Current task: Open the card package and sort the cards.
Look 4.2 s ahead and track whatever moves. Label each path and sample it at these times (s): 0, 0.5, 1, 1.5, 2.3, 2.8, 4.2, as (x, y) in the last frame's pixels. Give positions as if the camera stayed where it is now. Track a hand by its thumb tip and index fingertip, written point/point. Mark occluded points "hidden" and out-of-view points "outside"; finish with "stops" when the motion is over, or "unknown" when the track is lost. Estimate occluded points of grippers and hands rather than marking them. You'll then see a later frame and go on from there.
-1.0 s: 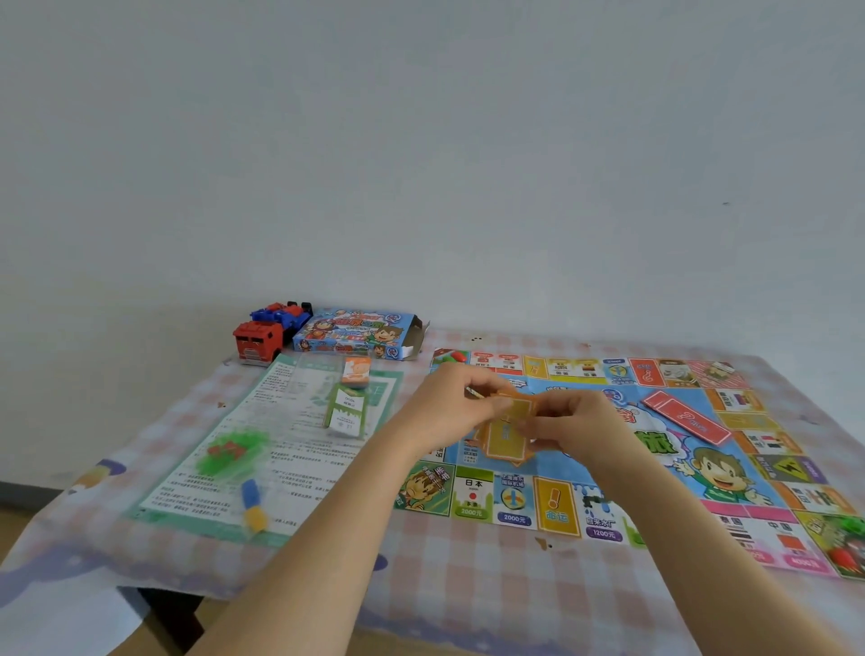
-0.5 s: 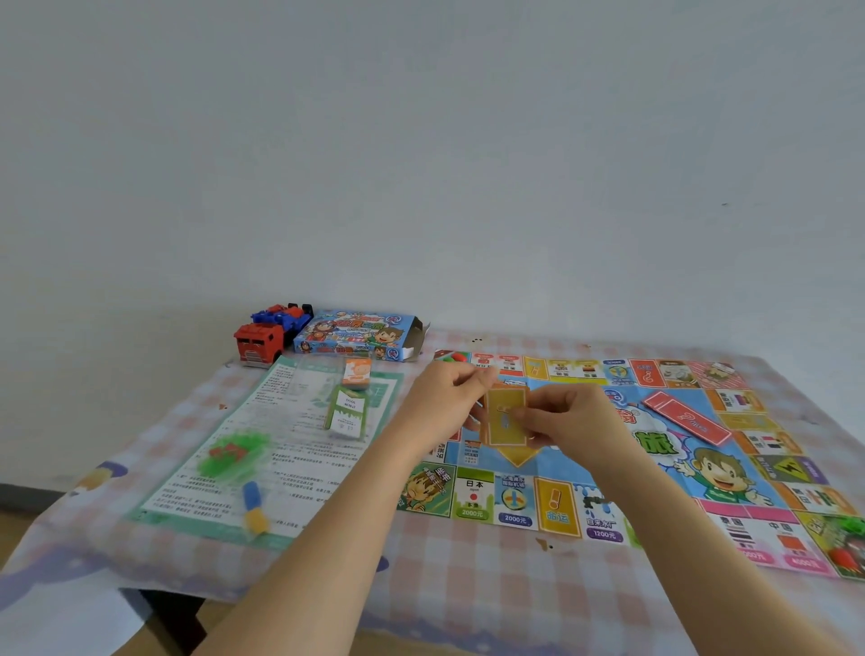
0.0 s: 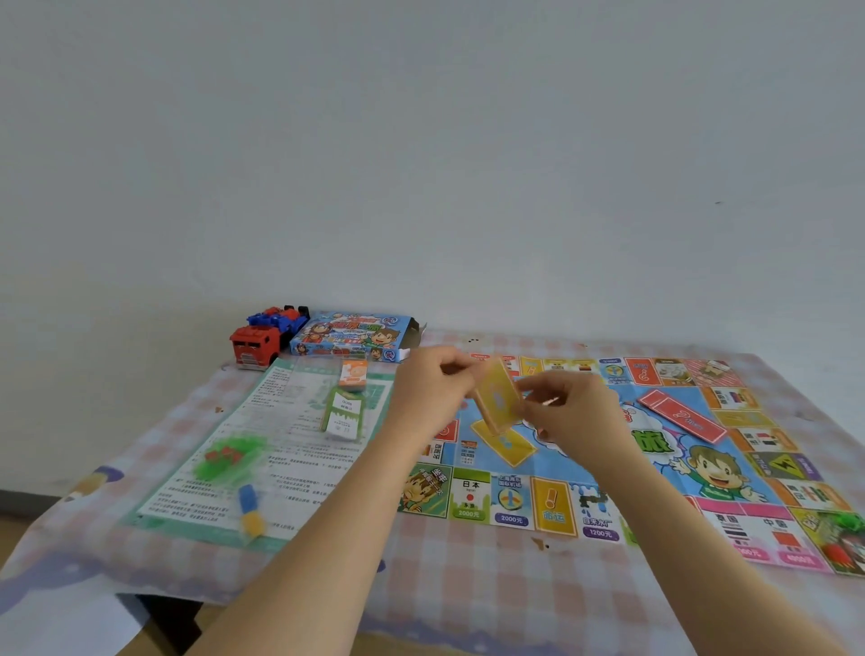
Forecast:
yellow card stack: (496, 395) (503, 392) (503, 433) stops
green and white card pack in clear plastic: (345, 413) (345, 413) (345, 413) (345, 413) (330, 390) (304, 356) (286, 388)
orange card pack in clear plastic: (353, 372) (353, 372) (353, 372) hidden hidden (344, 372) (311, 363)
left hand: (483, 363)/(485, 368) (470, 372)/(471, 370) (467, 414)/(475, 405) (354, 371)/(357, 366) (335, 384)/(333, 385) (307, 352)/(302, 353) (279, 365)/(274, 381)
right hand: (512, 399)/(510, 390) (499, 406)/(512, 384) (497, 445)/(521, 439) (441, 405)/(448, 391) (363, 404)/(363, 382) (374, 374)/(365, 363) (365, 360)/(346, 350)

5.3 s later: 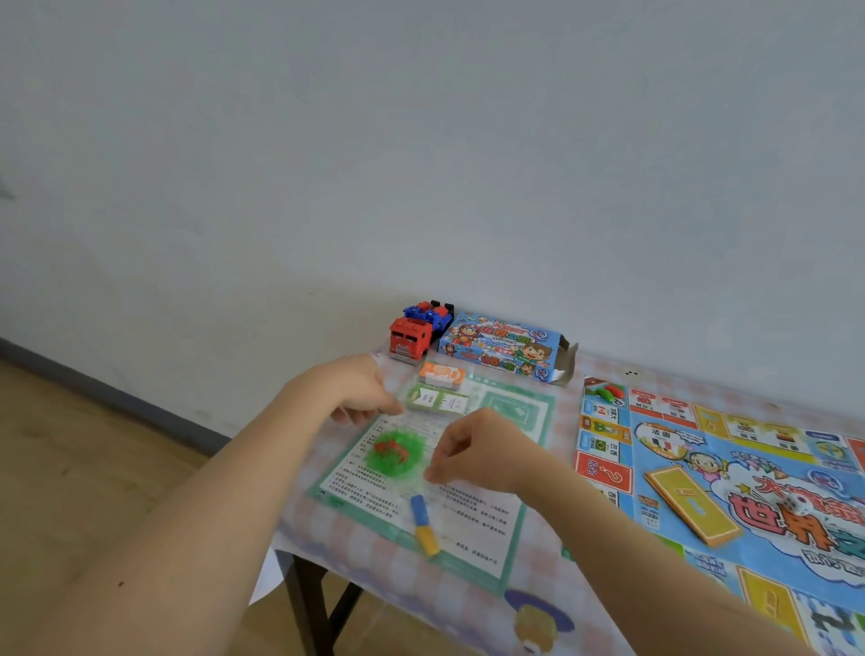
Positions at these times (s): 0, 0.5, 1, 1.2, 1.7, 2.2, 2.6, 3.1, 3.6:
small bag of blue and yellow pawns: (423, 525) (457, 471) stops
colorful game board: (797, 521) (797, 521) (797, 521) (797, 521) (797, 521) (808, 528) (809, 530) (812, 533) (815, 536)
left hand: (403, 407)/(383, 407) (419, 432)/(403, 422) (458, 391)/(432, 391) (523, 397)/(508, 393) (633, 449)/(612, 414) (628, 442)/(612, 413) (622, 444)/(622, 423) (623, 448)/(624, 427) (628, 435)/(625, 414)
right hand: (424, 475)/(440, 472) (495, 455)/(505, 435) (520, 444)/(521, 440) (570, 448)/(566, 450) (859, 523)/(850, 523) outside outside outside outside

